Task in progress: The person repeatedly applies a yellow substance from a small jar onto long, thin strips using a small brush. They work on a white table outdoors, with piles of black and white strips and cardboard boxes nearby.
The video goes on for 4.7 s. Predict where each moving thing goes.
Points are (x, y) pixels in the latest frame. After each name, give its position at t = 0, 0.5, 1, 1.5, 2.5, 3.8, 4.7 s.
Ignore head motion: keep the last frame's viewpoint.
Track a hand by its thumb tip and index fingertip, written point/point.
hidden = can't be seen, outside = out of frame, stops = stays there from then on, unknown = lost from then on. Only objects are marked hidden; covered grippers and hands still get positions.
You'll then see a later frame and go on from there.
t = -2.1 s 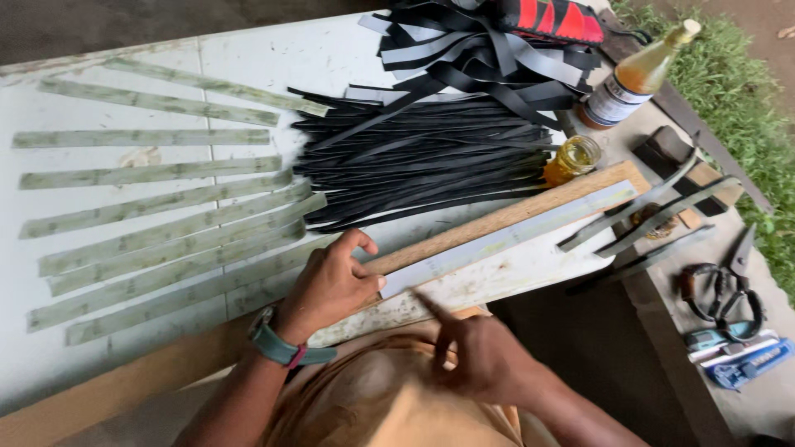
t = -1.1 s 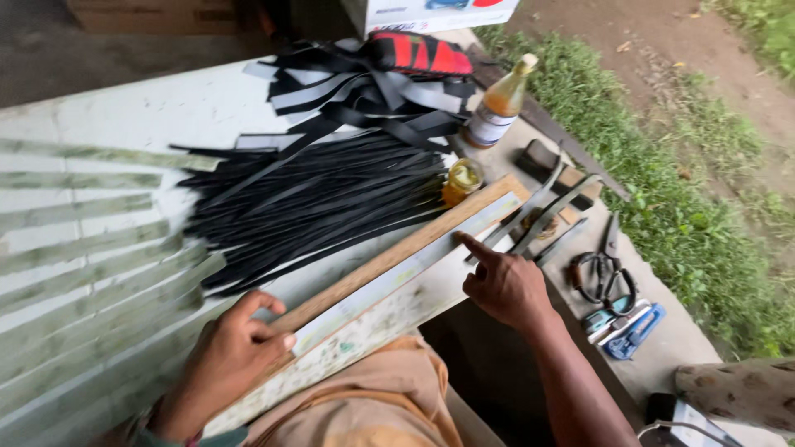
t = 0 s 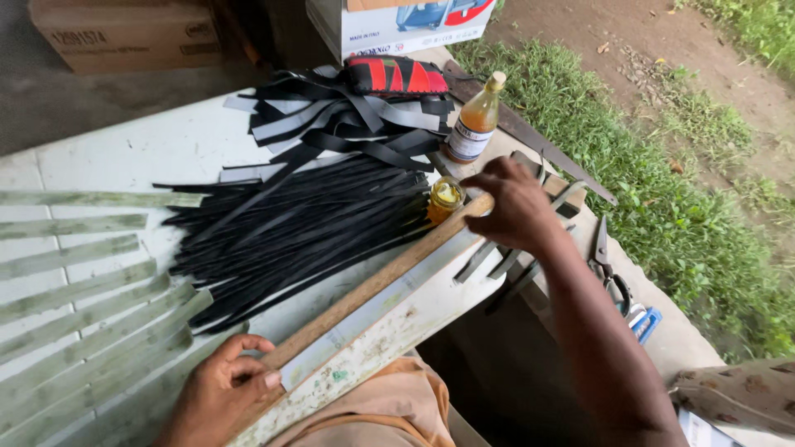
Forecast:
left hand: (281, 376)/(274, 347) (291, 367)/(302, 338) (285, 369)/(274, 346) (279, 372)/(260, 348) (282, 373)/(267, 348) (260, 371)/(247, 353) (234, 378)/(227, 364)
right hand: (470, 225)/(465, 187) (446, 238)/(455, 217) (515, 254)/(490, 195) (508, 262)/(488, 213) (449, 314)/(437, 269) (426, 231)/(434, 204) (342, 444)/(301, 375)

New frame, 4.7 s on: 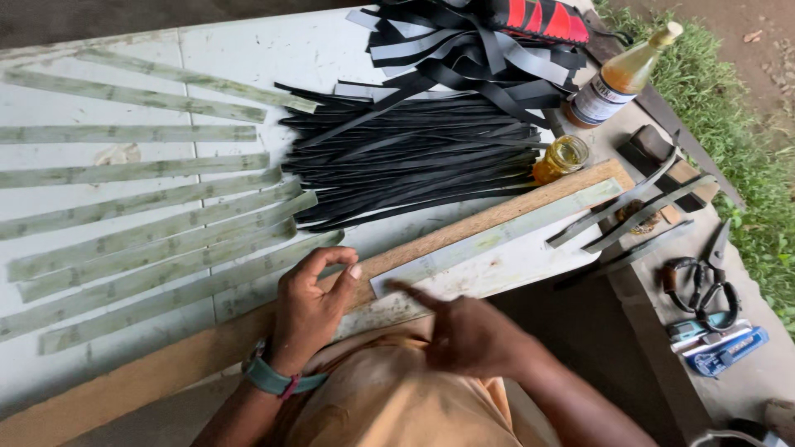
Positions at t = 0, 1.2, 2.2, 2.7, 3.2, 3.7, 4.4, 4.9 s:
right hand: (432, 351)/(404, 284) (448, 294)/(432, 253) (572, 176)/(585, 143) (460, 333)/(449, 248) (416, 327)/(386, 274) (526, 214)/(537, 190) (554, 185)/(554, 153) (468, 329)/(438, 250)

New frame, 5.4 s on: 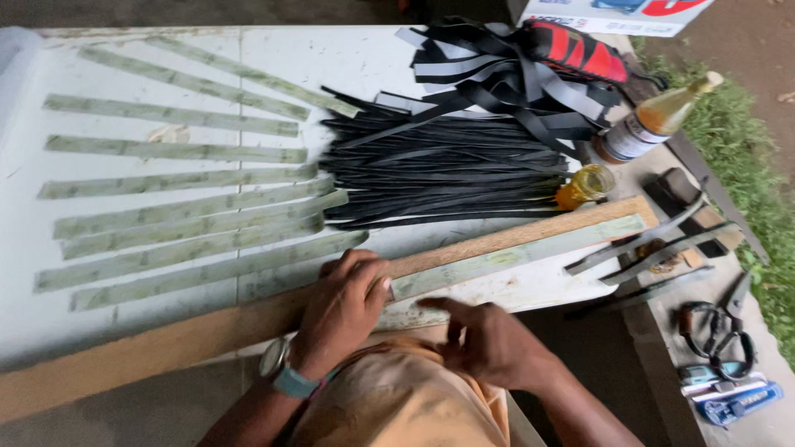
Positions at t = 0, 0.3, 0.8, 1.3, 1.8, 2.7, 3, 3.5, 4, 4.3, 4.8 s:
long pale glue-coated strip: (515, 255) (515, 255) (515, 255) (545, 252) (543, 253) (464, 194) (366, 199) (229, 267) (252, 274) stops
left hand: (388, 281)/(385, 265) (403, 301)/(400, 284) (389, 291)/(381, 264) (411, 301)/(407, 288) (406, 290)/(394, 273) (284, 150)/(284, 130) (167, 171)/(164, 152) (24, 304)/(41, 292) (58, 268)/(43, 264) (422, 164)/(423, 148) (543, 125)/(550, 127)
right hand: (439, 349)/(420, 301) (545, 302)/(538, 249) (570, 279)/(566, 232) (635, 266)/(635, 225) (581, 289)/(583, 243) (563, 219)/(564, 142) (479, 227)/(464, 165) (414, 228)/(393, 172) (494, 258)/(489, 207) (520, 250)/(536, 197) (565, 241)/(602, 195)

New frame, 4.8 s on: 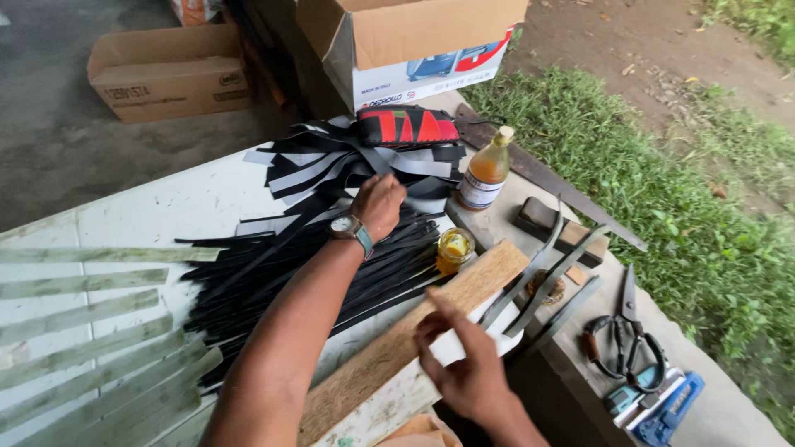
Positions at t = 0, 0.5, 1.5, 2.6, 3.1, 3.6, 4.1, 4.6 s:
long white-faced strip: (395, 195) (477, 269) (370, 355) stops
left hand: (395, 197)/(403, 197) (450, 291)/(465, 265) (283, 416)/(269, 415) (281, 426)/(280, 402) (277, 430)/(272, 406) (268, 435)/(257, 410) (264, 439)/(249, 412) (257, 440)/(243, 424)
right hand: (421, 342)/(433, 288) (490, 255)/(510, 178) (488, 259)/(501, 225) (438, 263)/(442, 238) (513, 297)/(488, 226) (505, 336)/(493, 263) (413, 439)/(381, 341) outside/(279, 440)

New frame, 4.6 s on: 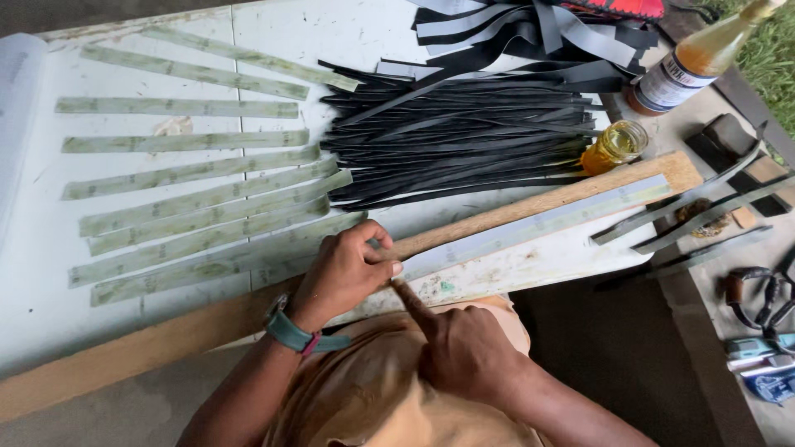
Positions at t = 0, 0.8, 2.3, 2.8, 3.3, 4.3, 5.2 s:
left hand: (399, 266)/(388, 250) (401, 266)/(390, 250) (381, 278)/(379, 263) (389, 276)/(384, 262) (384, 272)/(378, 255) stops
right hand: (439, 354)/(417, 273) (525, 302)/(517, 276) (599, 172)/(606, 141) (587, 170)/(595, 145) (694, 212)/(682, 137) (591, 269)/(596, 193) (569, 262)/(568, 200)

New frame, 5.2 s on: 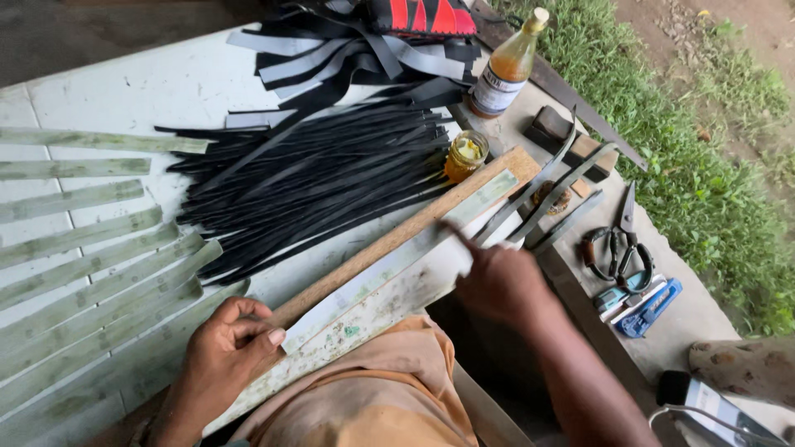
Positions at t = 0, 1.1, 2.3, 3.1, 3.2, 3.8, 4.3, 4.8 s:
left hand: (279, 333)/(270, 317) (276, 329)/(268, 308) (268, 332)/(244, 306) (280, 362)/(264, 333) (277, 364)/(261, 337) (268, 356)/(244, 331) (229, 334)/(218, 313) (233, 341)/(221, 323)
right hand: (460, 276)/(445, 217) (447, 182)/(456, 158) (372, 372)/(330, 290) (374, 339)/(338, 284) (399, 320)/(374, 260) (443, 296)/(431, 228) (329, 396)/(315, 309) (355, 339)/(315, 289)

